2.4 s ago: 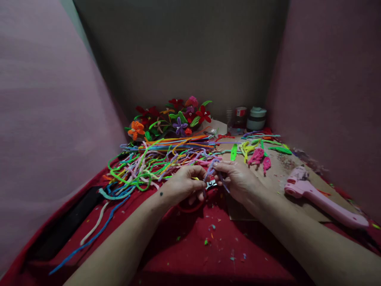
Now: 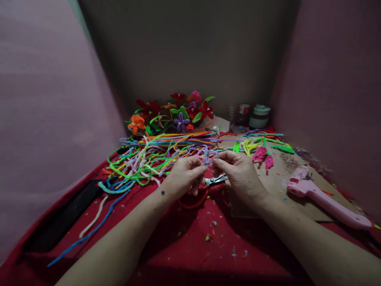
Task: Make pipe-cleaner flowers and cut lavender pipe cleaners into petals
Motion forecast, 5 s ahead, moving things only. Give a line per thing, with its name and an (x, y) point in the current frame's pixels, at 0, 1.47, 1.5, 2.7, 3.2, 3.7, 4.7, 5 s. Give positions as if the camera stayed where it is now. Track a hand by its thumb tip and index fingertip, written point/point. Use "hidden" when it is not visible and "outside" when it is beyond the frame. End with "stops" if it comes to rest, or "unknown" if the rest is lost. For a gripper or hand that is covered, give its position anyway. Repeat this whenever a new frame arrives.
lavender pipe cleaner petal: (207, 158) (213, 167) (212, 166) (212, 165) (213, 163) (209, 166) (208, 171) (207, 172)
left hand: (210, 168)/(205, 174) (211, 165)/(211, 172) (210, 165)/(211, 172) (212, 172)/(211, 176) (211, 172)/(208, 175) (215, 167)/(210, 168) (207, 166)/(205, 170) (209, 166)/(203, 173)
right hand: (213, 158)/(215, 162) (215, 157)/(213, 160) (215, 157)/(213, 159) (213, 161)/(212, 161) (211, 168)/(212, 168) (208, 172)/(207, 176) (206, 175)/(207, 178) (205, 173)/(205, 180)

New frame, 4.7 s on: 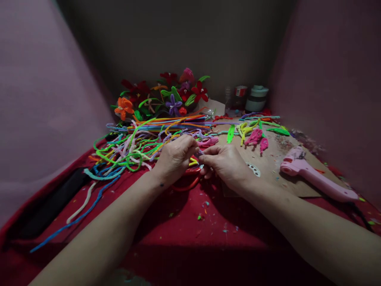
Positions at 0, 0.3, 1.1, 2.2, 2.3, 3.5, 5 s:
lavender pipe cleaner petal: (199, 153) (198, 154) (203, 147) (211, 134) (211, 134) (199, 146) (200, 150)
left hand: (199, 149)/(197, 153) (200, 148)/(194, 155) (203, 156)/(196, 164) (211, 155)/(207, 160) (212, 156)/(207, 161) (201, 152)/(199, 152) (199, 152)/(200, 152)
right hand: (198, 158)/(198, 161) (196, 155)/(197, 162) (202, 148)/(204, 152) (208, 138)/(211, 143) (207, 139)/(211, 144) (198, 156)/(201, 156) (195, 157)/(197, 156)

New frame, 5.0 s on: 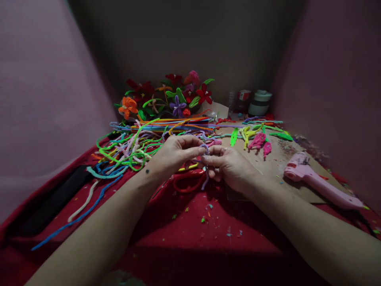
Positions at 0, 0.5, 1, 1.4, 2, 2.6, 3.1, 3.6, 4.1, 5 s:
lavender pipe cleaner petal: (205, 151) (205, 154) (203, 158) (204, 159) (203, 150) (206, 146) (203, 146) (206, 145) (204, 146) (205, 151)
left hand: (205, 153)/(205, 153) (205, 153)/(205, 152) (202, 152)/(201, 154) (207, 155)/(200, 159) (204, 146)/(200, 153) (204, 153)/(201, 152) (205, 155)/(200, 160) (205, 157)/(202, 156) (206, 158)/(202, 159) (205, 155)/(205, 160)
right hand: (201, 159)/(202, 157) (200, 162)/(202, 165) (199, 163)/(204, 171) (198, 164)/(204, 171) (200, 158)/(204, 163) (207, 157)/(209, 155) (204, 153)/(204, 158) (204, 153)/(210, 153) (203, 155)/(202, 159) (207, 159)/(206, 162)

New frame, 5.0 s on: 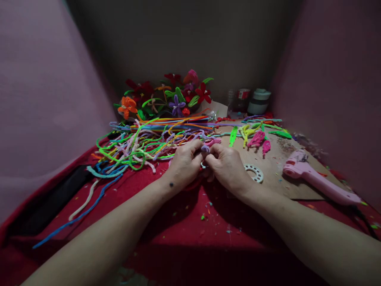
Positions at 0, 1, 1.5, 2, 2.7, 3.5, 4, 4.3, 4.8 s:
lavender pipe cleaner petal: (205, 149) (200, 157) (204, 144) (212, 129) (214, 134) (210, 143) (213, 142) (211, 143) (209, 144)
right hand: (207, 157)/(206, 160) (197, 161)/(203, 169) (205, 152)/(211, 159) (209, 140)/(216, 149) (211, 140)/(216, 148) (207, 147)/(208, 150) (207, 146)/(207, 152) (205, 148)/(204, 148) (204, 150)/(206, 156)

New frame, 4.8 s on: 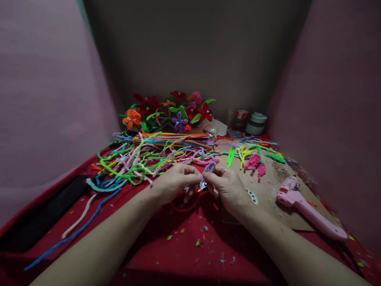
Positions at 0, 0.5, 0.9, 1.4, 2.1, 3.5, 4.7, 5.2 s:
lavender pipe cleaner petal: (209, 168) (213, 167) (211, 167) (217, 166) (208, 169) (212, 168) (210, 171) (206, 169)
left hand: (204, 178)/(201, 186) (204, 173)/(207, 169) (202, 174)/(201, 182) (207, 183)/(207, 189) (205, 173)/(200, 188) (204, 175)/(204, 179) (202, 179)/(202, 183) (202, 175)/(200, 180)
right hand: (203, 174)/(206, 180) (206, 171)/(211, 176) (206, 171)/(207, 177) (208, 169)/(212, 175) (209, 166)/(211, 173) (207, 173)/(210, 176) (205, 176)/(206, 180) (202, 174)/(203, 175)

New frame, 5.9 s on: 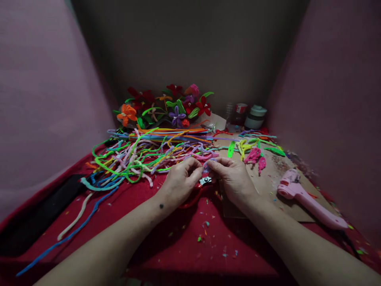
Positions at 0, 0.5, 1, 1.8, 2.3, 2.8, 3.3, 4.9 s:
lavender pipe cleaner petal: (207, 166) (208, 167) (206, 164) (207, 167) (207, 170) (209, 164) (211, 164) (240, 150)
left hand: (205, 170)/(203, 174) (206, 172)/(203, 180) (203, 169)/(200, 177) (206, 173)/(201, 179) (203, 175)/(201, 182) (205, 171)/(201, 179) (206, 173)/(201, 180) (239, 150)/(229, 154)
right hand: (209, 162)/(209, 168) (209, 163)/(209, 166) (215, 155)/(211, 163) (212, 159)/(214, 167) (208, 162)/(211, 170) (205, 169)/(207, 172) (207, 164)/(208, 170) (154, 268)/(164, 253)

